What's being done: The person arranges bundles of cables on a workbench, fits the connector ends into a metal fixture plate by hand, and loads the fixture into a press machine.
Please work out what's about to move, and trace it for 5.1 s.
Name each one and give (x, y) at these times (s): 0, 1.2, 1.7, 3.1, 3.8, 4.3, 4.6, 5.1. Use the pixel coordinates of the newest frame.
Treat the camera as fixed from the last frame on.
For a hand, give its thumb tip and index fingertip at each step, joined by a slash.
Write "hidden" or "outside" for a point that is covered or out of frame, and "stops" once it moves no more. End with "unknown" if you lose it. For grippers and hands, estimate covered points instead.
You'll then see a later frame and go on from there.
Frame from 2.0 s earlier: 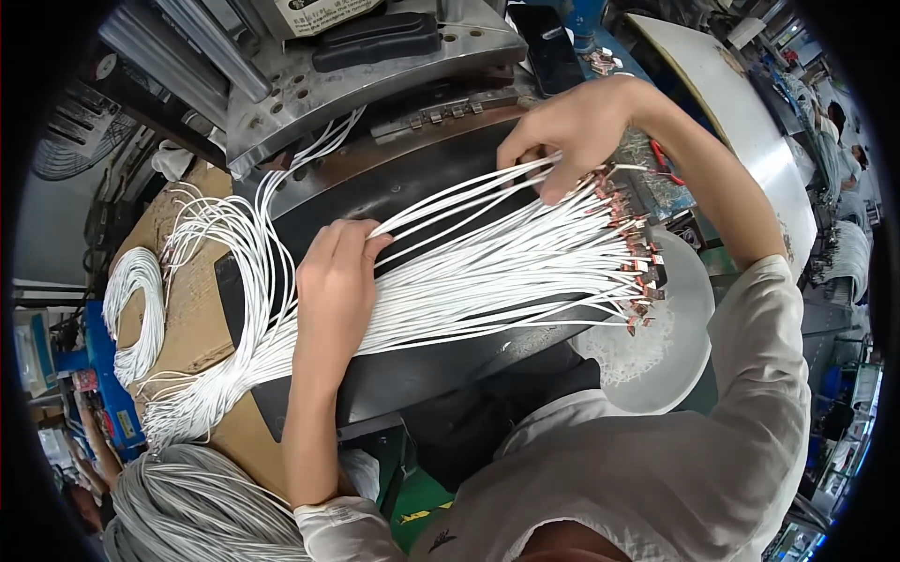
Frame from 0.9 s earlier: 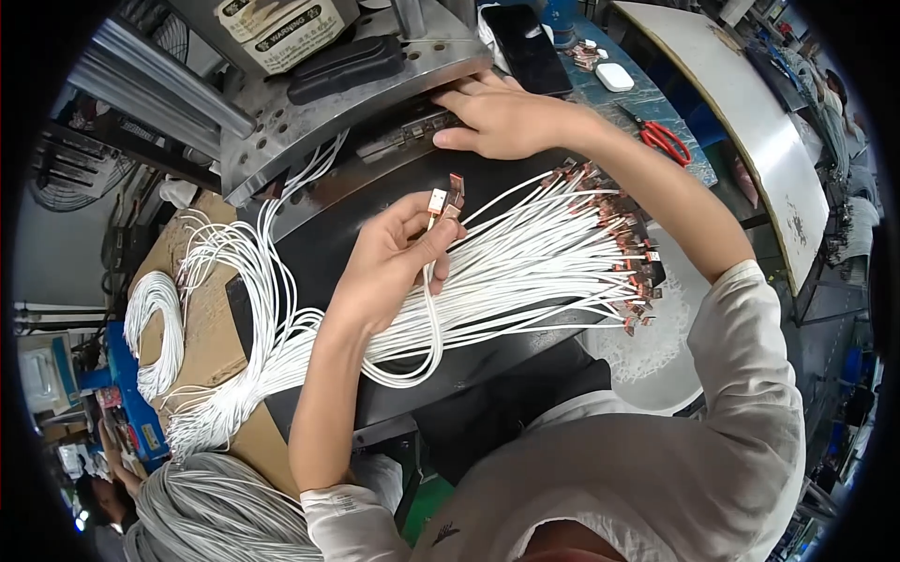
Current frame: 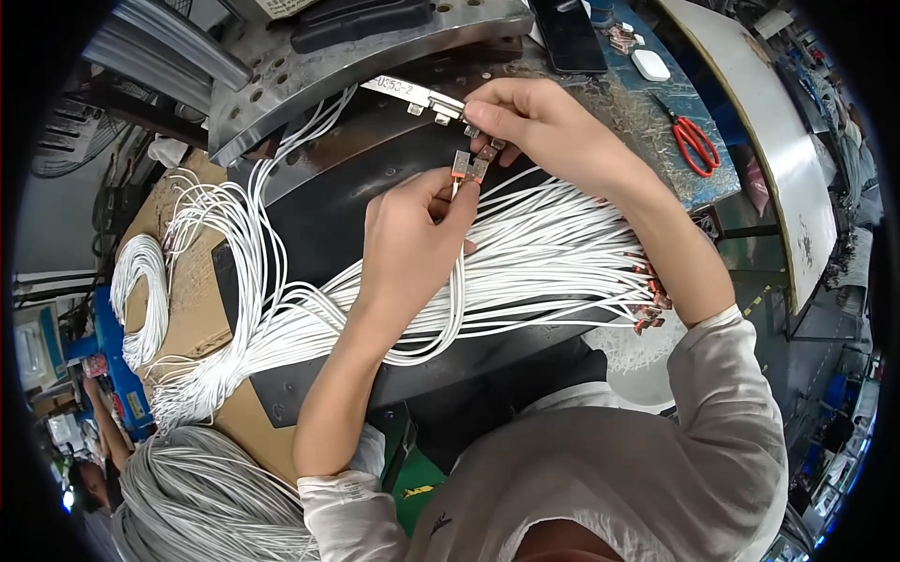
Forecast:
metal fixture bar: (439, 103) (432, 131) (437, 158) (469, 134) (469, 134) (422, 75) (403, 65) (370, 49)
bunch of four white cables: (450, 330) (456, 337) (464, 341) (474, 300) (474, 300) (461, 241) (369, 204) (375, 214)
left hand: (473, 189)/(472, 197) (458, 179)/(460, 174) (464, 188)/(470, 190) (387, 87)/(381, 76) (412, 274)/(386, 233) (513, 166)/(470, 170) (414, 82)/(392, 103) (414, 89)/(387, 97)
right hand: (468, 112)/(463, 127) (464, 136)/(461, 154) (473, 163)/(464, 156) (414, 15)/outside (548, 118)/(541, 103) (466, 65)/(456, 66) outside outside

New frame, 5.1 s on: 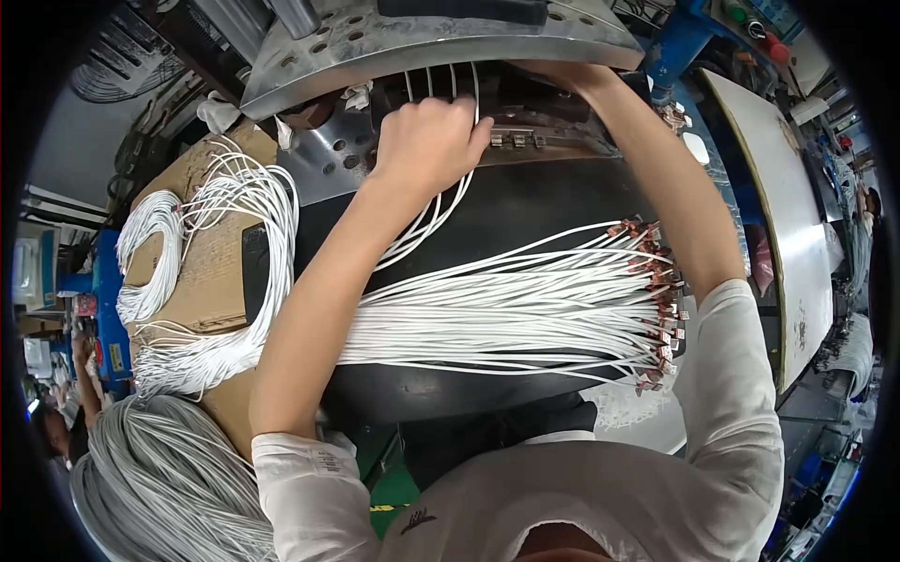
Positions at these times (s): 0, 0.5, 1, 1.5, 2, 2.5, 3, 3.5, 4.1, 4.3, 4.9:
metal fixture bar: (461, 73) (433, 48) hidden hidden hidden hidden hidden hidden hidden hidden hidden
bunch of four white cables: (422, 232) (409, 235) (409, 235) (409, 235) (337, 179) (341, 186) stops
bunch of four white cables: hidden hidden hidden hidden hidden (448, 234) (477, 232) (550, 289) (519, 373) (507, 380) (503, 370)
left hand: (489, 122)/(460, 123) (462, 503)/(487, 452) (388, 410)/(383, 400) (433, 444)/(437, 436) (407, 211)/(409, 190) (444, 255)/(430, 244) (449, 237)/(441, 229) (634, 239)/(634, 253) (609, 293)/(601, 298) (577, 253)/(575, 256) (549, 241)/(545, 229)
right hand: outside (633, 493)/(583, 482) (602, 379)/(570, 362) (565, 391)/(531, 391) (586, 226)/(572, 214) (582, 214)/(578, 207) (633, 211)/(654, 224) (658, 205)/(656, 208) (577, 239)/(565, 224) (539, 181)/(523, 159) (544, 176)/(544, 190)

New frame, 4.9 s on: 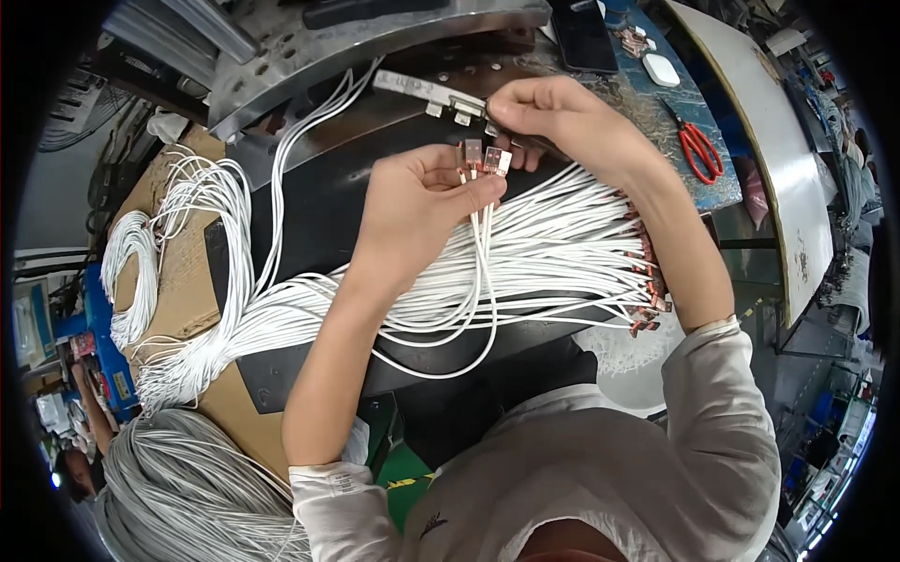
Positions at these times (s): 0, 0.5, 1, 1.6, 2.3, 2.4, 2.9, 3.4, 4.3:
metal fixture bar: hidden hidden hidden hidden hidden hidden (420, 56) (455, 79) (455, 79)
metal fixture bar: (453, 98) (451, 99) (458, 111) (471, 122) (481, 117) (481, 117) (481, 117) (481, 117) hidden
bunch of four white cables: (278, 176) (278, 176) (278, 176) (278, 176) (278, 171) (284, 172) (302, 217) hidden hidden
bunch of four white cables: (467, 330) (475, 320) (475, 319) (475, 310) (476, 293) (476, 293) (476, 293) (476, 293) (408, 202)
translucent plastic sprue: hidden hidden hidden hidden hidden hidden (429, 51) (573, 157) hidden
left hand: (499, 184)/(495, 172) (492, 172)/(485, 170) (493, 178)/(487, 178) (475, 151)/(486, 186) (379, 80)/(375, 50) (383, 67)/(380, 39) (367, 155)/(354, 154) (359, 249)/(331, 212) (434, 56)/(419, 65)
right hand: (484, 117)/(490, 132) (487, 115)/(483, 137) (493, 122)/(489, 131) (499, 150)/(485, 124) (426, 3)/outside outside (492, 36)/(494, 25) (549, 92)/(550, 84) outside

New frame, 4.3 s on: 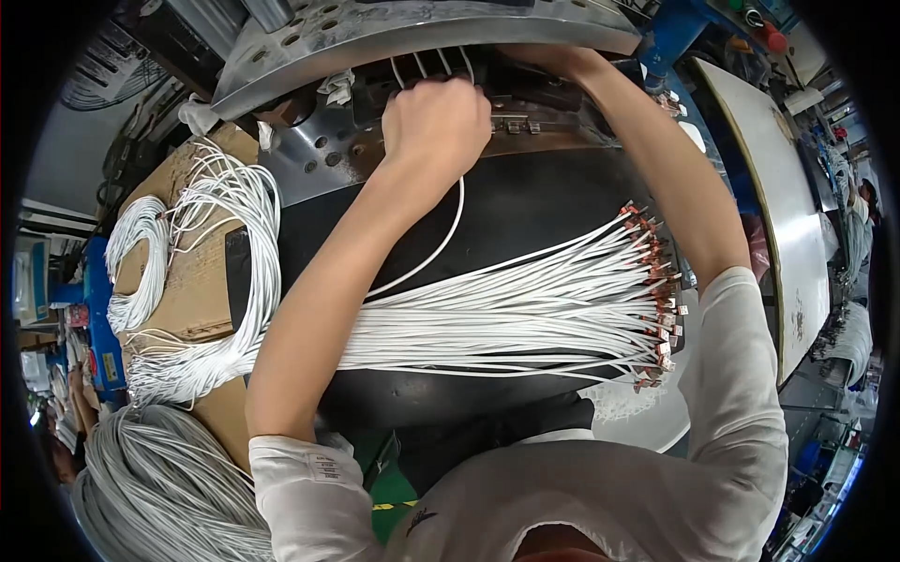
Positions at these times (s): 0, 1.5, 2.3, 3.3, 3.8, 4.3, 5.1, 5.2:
bunch of four white cables: (429, 239) (407, 237) (391, 224) (287, 197) stops
bunch of four white cables: hidden hidden hidden hidden (435, 251) (420, 211) (442, 237) (458, 236)
left hand: (477, 98)/(460, 104) (366, 419)/(358, 405) (447, 262)/(454, 226) (437, 291)/(433, 278) (401, 266)/(397, 254) (385, 240)/(380, 234) (422, 264)/(403, 241) (449, 272)/(427, 245)
right hand: (498, 30)/(491, 7) (591, 383)/(565, 374) (634, 153)/(639, 100) (606, 120)/(614, 81) (565, 257)/(543, 219) (574, 216)/(565, 180) (574, 186)/(578, 175) (560, 199)/(567, 190)

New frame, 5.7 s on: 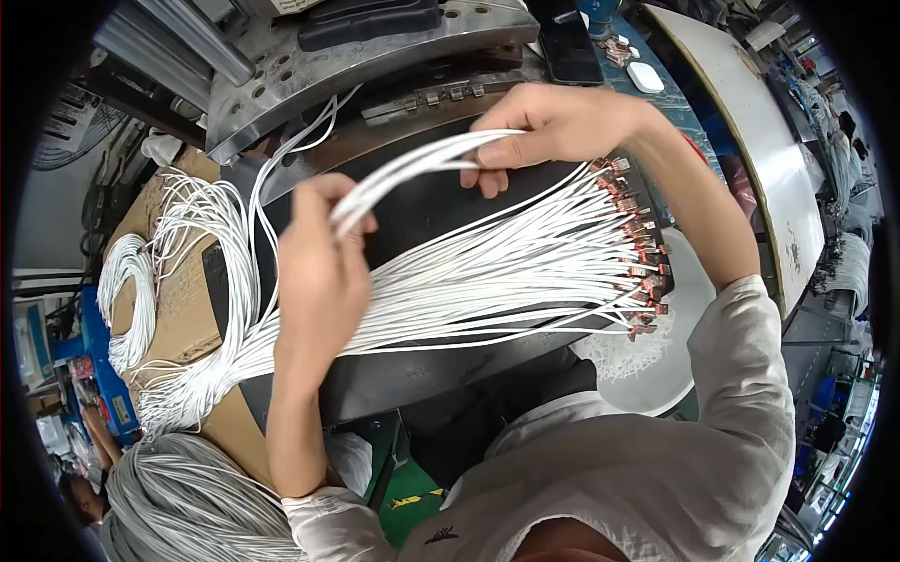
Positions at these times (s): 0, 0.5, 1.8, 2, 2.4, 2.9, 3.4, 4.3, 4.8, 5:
metal fixture bar: (436, 98) (436, 98) (431, 120) (424, 131) (445, 116) (448, 138) (453, 156) (470, 143) stops
bunch of four white cables: (387, 178) (467, 245) (448, 353) (447, 359) (454, 352) (466, 352) (475, 354) (481, 322) stops
translucent plastic sprue: hidden hidden hidden hidden hidden hidden hidden hidden (443, 101) (533, 133)
left hand: (388, 216)/(371, 202) (612, 180)/(611, 204) (464, 196)/(463, 192) (455, 186)/(455, 187) (454, 186)/(457, 189) (465, 198)/(468, 203) (470, 210)/(469, 210) (393, 101)/(386, 90) (214, 224)/(191, 207) (393, 259)/(361, 212)
right hand: (487, 168)/(485, 177) (544, 81)/(512, 103) (467, 130)/(458, 150) (464, 139)/(455, 156) (470, 154)/(461, 143) (476, 176)/(464, 157) (485, 178)/(467, 157) (415, 21)/(416, 3) (475, 85)/(476, 68) (519, 100)/(509, 84)

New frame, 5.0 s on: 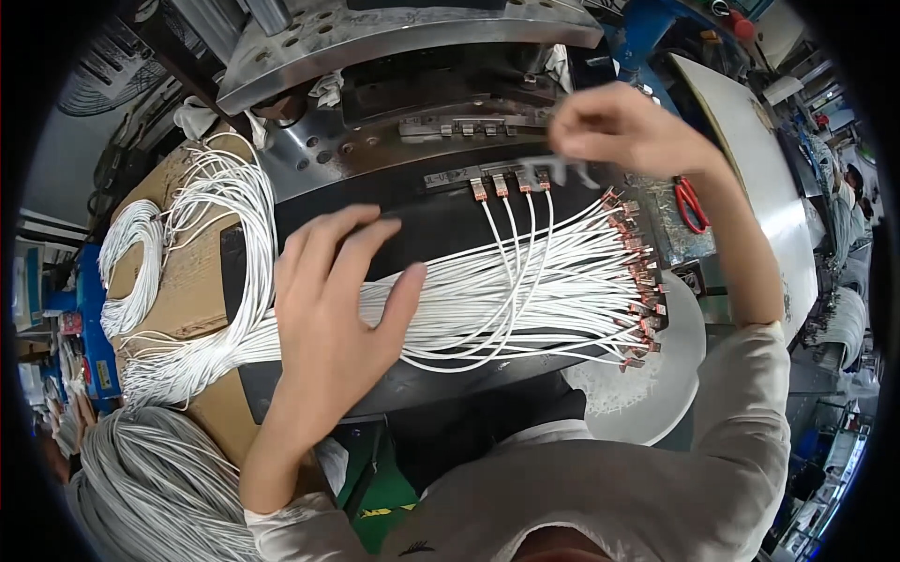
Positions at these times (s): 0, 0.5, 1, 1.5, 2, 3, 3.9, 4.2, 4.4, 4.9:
metal fixture bar: (499, 170) (474, 159) hidden hidden hidden hidden hidden hidden hidden hidden
bunch of four white cables: (485, 340) (485, 297) (408, 235) (408, 225) (408, 225) (389, 240) (298, 176) stops
bunch of four white cables: hidden hidden hidden hidden hidden hidden (407, 210) (426, 222) (402, 170) (510, 246)
left hand: (421, 268)/(398, 218) (565, 260)/(525, 229) (445, 108)/(423, 118) (452, 189)/(426, 144) (378, 418)/(387, 407) (422, 233)/(436, 210) (344, 247)/(334, 236) (399, 246)/(389, 239) (358, 208)/(363, 209) (585, 238)/(575, 260)
right hand: (552, 136)/(544, 119) (525, 143)/(509, 138) outside (527, 221)/(494, 177) (593, 364)/(570, 352) (506, 232)/(490, 205) (572, 233)/(558, 217) (546, 215)/(531, 199) (555, 182)/(550, 179) (629, 180)/(616, 177)

